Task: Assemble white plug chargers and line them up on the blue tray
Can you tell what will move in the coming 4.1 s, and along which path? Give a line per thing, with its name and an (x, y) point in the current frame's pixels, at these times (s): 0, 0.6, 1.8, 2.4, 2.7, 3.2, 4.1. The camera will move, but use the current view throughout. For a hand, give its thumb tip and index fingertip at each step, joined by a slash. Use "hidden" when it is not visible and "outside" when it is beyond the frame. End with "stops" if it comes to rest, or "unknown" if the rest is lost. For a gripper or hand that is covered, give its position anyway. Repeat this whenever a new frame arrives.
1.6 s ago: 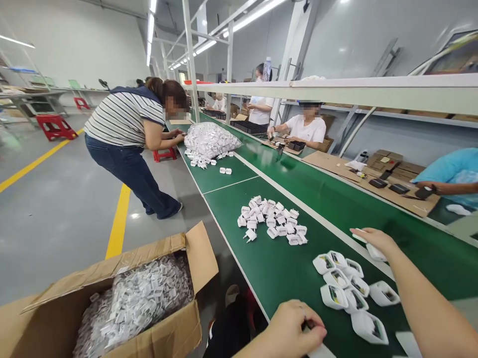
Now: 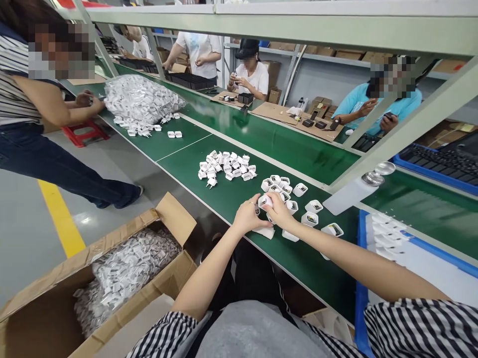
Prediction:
white charger housing: (259, 212) hidden (245, 210) (244, 205) (244, 205) (246, 206) (249, 206)
white charger housing: (264, 202) (270, 218) (259, 222) stops
white charger housing: hidden (273, 202) (281, 217) (281, 217) (280, 216) hidden hidden
white plug cap with prongs: hidden hidden hidden (213, 183) (228, 183) (242, 186) (274, 194)
left hand: (271, 224)/(261, 194) (271, 226)/(269, 212) (246, 219)/(248, 199) (217, 187)/(211, 178) (231, 188)/(227, 180) (256, 215)/(253, 207) (252, 211)/(249, 198)
right hand: (262, 204)/(261, 197) (282, 201)/(276, 191) (284, 219)/(281, 214) (285, 221)/(287, 218) (274, 216)/(268, 207) (260, 212)/(245, 209) (271, 195)/(271, 192)

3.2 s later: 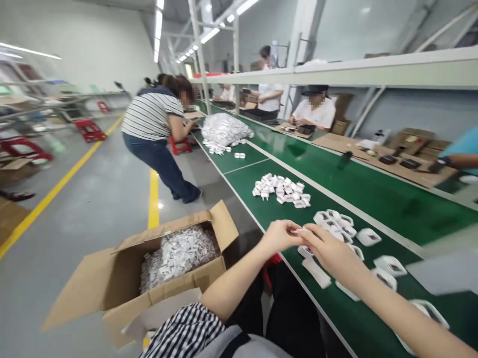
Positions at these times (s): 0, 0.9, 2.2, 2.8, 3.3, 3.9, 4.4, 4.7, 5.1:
white plug cap with prongs: (293, 210) (329, 226) (303, 230) (299, 233) (297, 234) (297, 233) stops
white plug cap with prongs: hidden hidden hidden hidden hidden hidden hidden (264, 191) (287, 205)
left hand: (307, 241)/(303, 233) (299, 238)/(298, 225) (302, 246)/(299, 229) (301, 244)/(300, 229) (303, 245)/(299, 230) (303, 245)/(300, 228) (267, 200)/(265, 192) (270, 193)/(266, 189) (289, 212)/(286, 198)
right hand: (311, 239)/(295, 232) (327, 227)/(326, 223) (306, 232)/(304, 228) (301, 233)/(298, 230) unknown

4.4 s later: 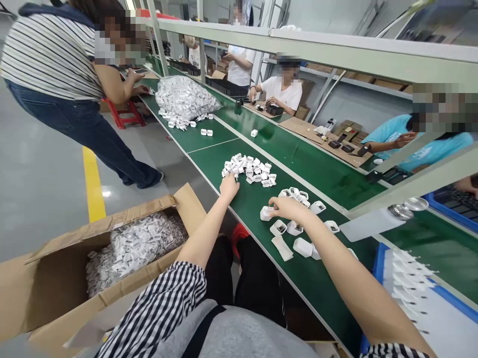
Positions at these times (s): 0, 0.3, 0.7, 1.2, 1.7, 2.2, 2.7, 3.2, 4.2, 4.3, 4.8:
white plug cap with prongs: hidden (235, 172) (256, 186) (297, 212) (320, 218) (308, 221) (279, 224) stops
left hand: (238, 182)/(236, 174) (241, 174)/(237, 170) (260, 192)/(257, 179) (296, 219)/(294, 209) (292, 232)/(288, 220) (279, 233)/(279, 219) (279, 235)/(279, 219) (278, 235)/(279, 220) (279, 235)/(280, 221) (277, 235)/(279, 221) (227, 176)/(221, 167)
right hand: (272, 214)/(269, 206) (285, 215)/(281, 208) (288, 211)/(281, 195) (307, 220)/(302, 217) (320, 217)/(324, 219) (309, 221)/(310, 216) (284, 225)/(279, 222) (283, 225)/(277, 222) (285, 228)/(281, 230) (284, 227)/(279, 226) (281, 229)/(274, 226)

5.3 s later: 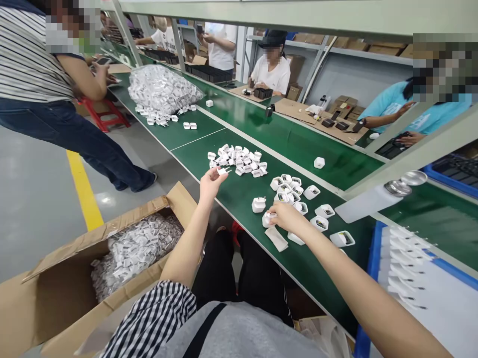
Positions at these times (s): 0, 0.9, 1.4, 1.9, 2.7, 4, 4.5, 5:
white charger housing: (268, 220) (269, 220) (262, 213) stops
white plug cap with prongs: (269, 216) (270, 216) (263, 209) stops
white plug cap with prongs: (222, 171) (248, 216) (252, 223) (282, 231) (306, 214) (294, 213) stops
white charger housing: (319, 162) (319, 162) (319, 162) (319, 162) (319, 162) (319, 162) (455, 231) (465, 240)
left hand: (226, 173)/(221, 168) (252, 220)/(248, 210) (258, 230)/(255, 215) (293, 240)/(283, 228) (288, 222)/(297, 207) (294, 217)/(293, 211) (302, 218)/(297, 211) (299, 219)/(297, 210)
right hand: (271, 220)/(266, 216) (281, 219)/(276, 220) (267, 209)/(267, 208) (291, 240)/(278, 228) (308, 217)/(303, 214) (294, 216)/(292, 217) (457, 219)/(469, 215) (450, 229)/(454, 226)

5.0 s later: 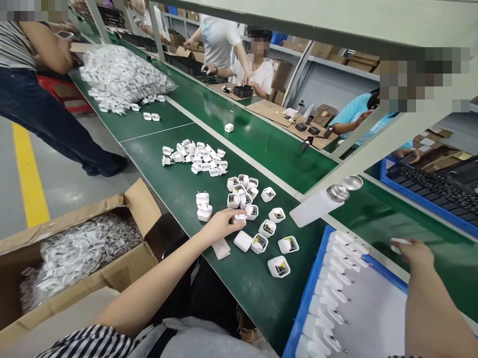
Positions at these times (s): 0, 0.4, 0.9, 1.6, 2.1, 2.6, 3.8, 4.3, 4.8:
white charger housing: (202, 201) (202, 201) (202, 201) (202, 201) (202, 201) (203, 201) (206, 203) (452, 314) (397, 301)
white charger housing: (205, 213) (205, 213) (205, 213) (205, 213) (205, 213) (205, 211) (206, 215) (431, 333) (350, 309)
white charger housing: (239, 220) (241, 218) (240, 220) (239, 221) (237, 223) (238, 224) (206, 193) (477, 295) (409, 285)
white plug cap with prongs: (202, 197) (202, 197) (202, 197) (202, 197) (202, 197) (204, 197) (206, 202) (463, 316) (405, 302)
white plug cap with prongs: (205, 209) (205, 209) (205, 209) (205, 209) (205, 209) (205, 208) (206, 213) (442, 336) (355, 309)
white plug cap with prongs: (240, 217) (242, 216) (241, 216) (240, 218) (239, 218) (240, 219) (207, 191) outside (414, 283)
white charger housing: (400, 245) (353, 246) (251, 264) stops
left hand: (243, 223)/(246, 213) (246, 221)/(247, 214) (246, 225)/(245, 211) (240, 230)/(245, 215) (220, 234)/(227, 218) (209, 219)/(205, 186) (214, 224)/(217, 193) (398, 335)/(448, 270) (342, 311)/(363, 264)
right hand: (388, 234)/(393, 230) (341, 249)/(335, 230) (254, 272)/(251, 254) (245, 224)/(244, 223) (242, 222)/(242, 217) (239, 223)/(237, 215) (206, 184)/(210, 176) outside (385, 283)/(363, 259)

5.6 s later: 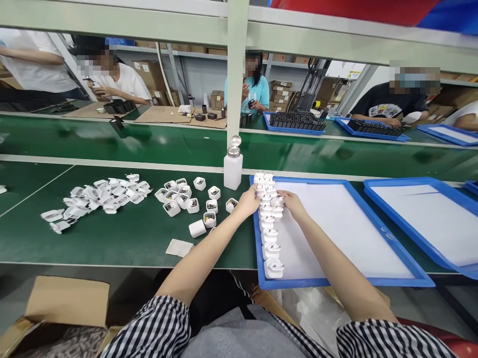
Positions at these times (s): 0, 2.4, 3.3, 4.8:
white charger housing: hidden (258, 149) (158, 233) (154, 235)
white plug cap with prongs: hidden (99, 216) (124, 237) (151, 232)
left hand: (256, 196)/(257, 183) (111, 220)/(98, 216) (116, 235)/(130, 233) (161, 235)/(152, 223)
right hand: (279, 190)/(273, 193) (280, 154)/(283, 142) (137, 242)/(123, 224) (151, 231)/(152, 232)

